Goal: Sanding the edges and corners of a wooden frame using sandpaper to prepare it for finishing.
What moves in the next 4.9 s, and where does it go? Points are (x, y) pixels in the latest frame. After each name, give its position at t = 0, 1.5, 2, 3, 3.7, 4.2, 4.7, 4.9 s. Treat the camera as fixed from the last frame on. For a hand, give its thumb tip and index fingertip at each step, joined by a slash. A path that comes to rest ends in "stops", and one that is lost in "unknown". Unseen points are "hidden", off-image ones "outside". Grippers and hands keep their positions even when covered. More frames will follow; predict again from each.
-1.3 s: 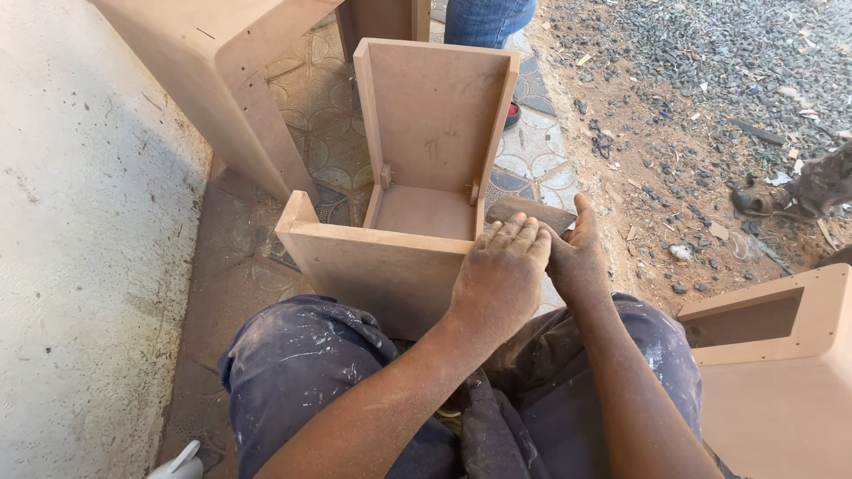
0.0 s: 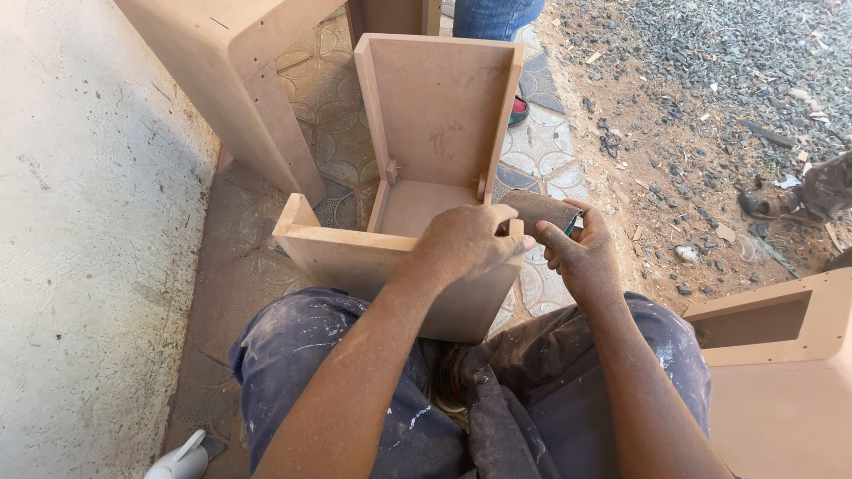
folded sandpaper: (541, 214) (551, 229) (546, 262) (565, 291) (611, 255) (521, 226) (499, 228) (510, 220)
left hand: (527, 242)/(509, 220) (502, 232)/(507, 231) (500, 236)/(508, 231) (508, 226)/(504, 238) (507, 202)/(509, 215) (498, 164)/(497, 219) (498, 166)/(494, 212) (498, 162)/(496, 210)
right hand: (540, 222)/(562, 203) (549, 216)/(559, 207) (530, 260)/(533, 231) (565, 287)/(547, 276) (618, 247)/(611, 223) (546, 252)/(532, 238) (554, 249)/(503, 249) (566, 244)/(520, 244)

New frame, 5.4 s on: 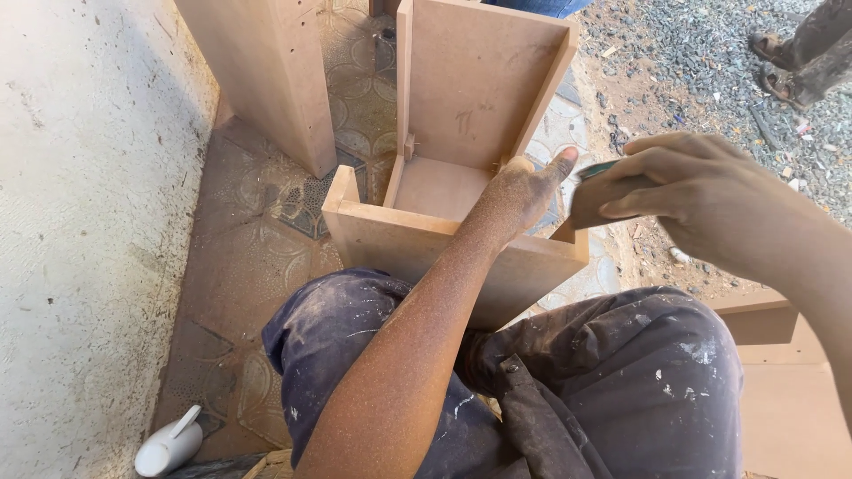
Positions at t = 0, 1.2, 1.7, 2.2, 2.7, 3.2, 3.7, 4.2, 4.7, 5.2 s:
U-shaped wooden frame: (453, 181) (471, 187) (500, 199) (510, 205) (509, 211) (502, 212) (474, 208) (475, 206) (488, 198) (491, 191)
folded sandpaper: (603, 194) (587, 226) (581, 254) (631, 258) (640, 257) (660, 270) (619, 262) (605, 254) (625, 256) (654, 254)
left hand: (571, 149)/(542, 193) (580, 249)/(566, 221) (578, 214)/(582, 193) (556, 243)/(533, 236) (533, 247)/(481, 231) (547, 246)/(499, 235) (556, 252)/(504, 235) (552, 243)/(513, 237) (576, 223)/(532, 214) (583, 216)/(543, 213)
right hand: (660, 215)/(616, 215) (578, 253)/(608, 235) (569, 281)/(580, 247) (607, 264)/(622, 251) (618, 270)/(632, 252) (635, 273)/(648, 252) (596, 271)/(615, 238) (576, 270)/(600, 235) (593, 268)/(611, 253) (631, 277)/(647, 256)

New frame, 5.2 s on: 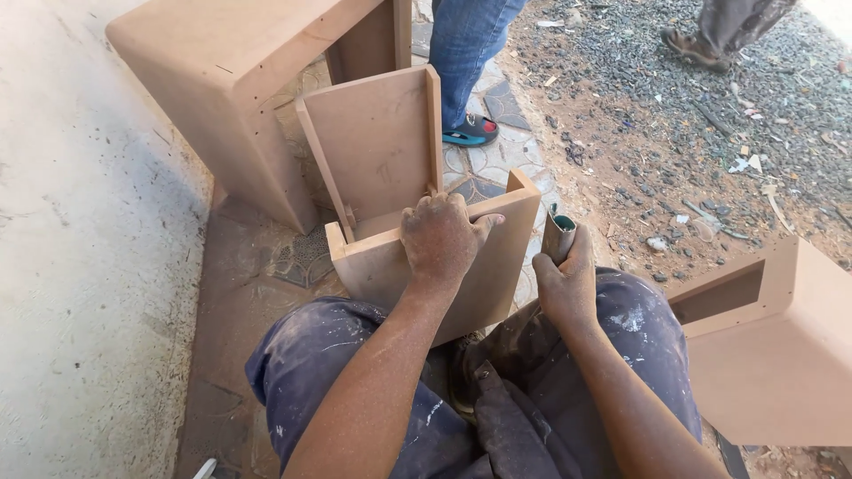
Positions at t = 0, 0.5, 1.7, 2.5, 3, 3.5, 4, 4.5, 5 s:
U-shaped wooden frame: (413, 213) (402, 212) (424, 217) (436, 216) (424, 215) (413, 216) (407, 218) stops
folded sandpaper: (558, 237) (495, 226) (558, 234) (558, 243) (553, 236) (552, 235) (522, 221) (494, 219) (516, 202)
left hand: (492, 217)/(460, 222) (471, 181)/(461, 243) (485, 240)/(472, 224) (523, 270)/(515, 219) (508, 228)/(512, 208) (475, 223)/(476, 220) (461, 248)/(448, 230) (456, 201)/(454, 218) (468, 247)/(448, 236)
right hand: (545, 260)/(554, 240) (506, 250)/(493, 216) (538, 240)/(552, 233) (539, 233)/(547, 228) (527, 243)/(540, 238) (546, 236)/(539, 217) (530, 217)/(504, 217) (514, 219)/(492, 220) (540, 205)/(535, 215)

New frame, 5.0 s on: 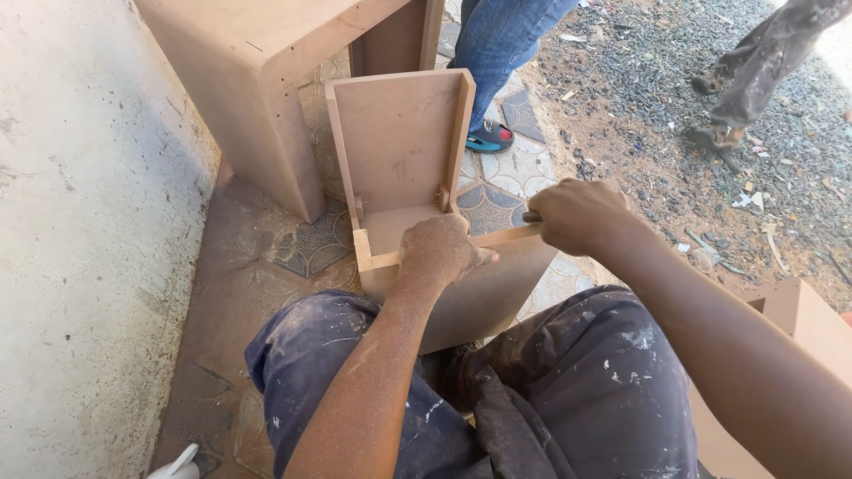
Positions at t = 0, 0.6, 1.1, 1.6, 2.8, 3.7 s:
folded sandpaper: (535, 216) (526, 221) (528, 224) (528, 221) (514, 221) (493, 227)
right hand: (560, 221)/(553, 231) (565, 225)/(528, 213) (538, 227)/(538, 224) (569, 230)/(526, 214) (544, 224)/(519, 218) (534, 233)/(492, 221)

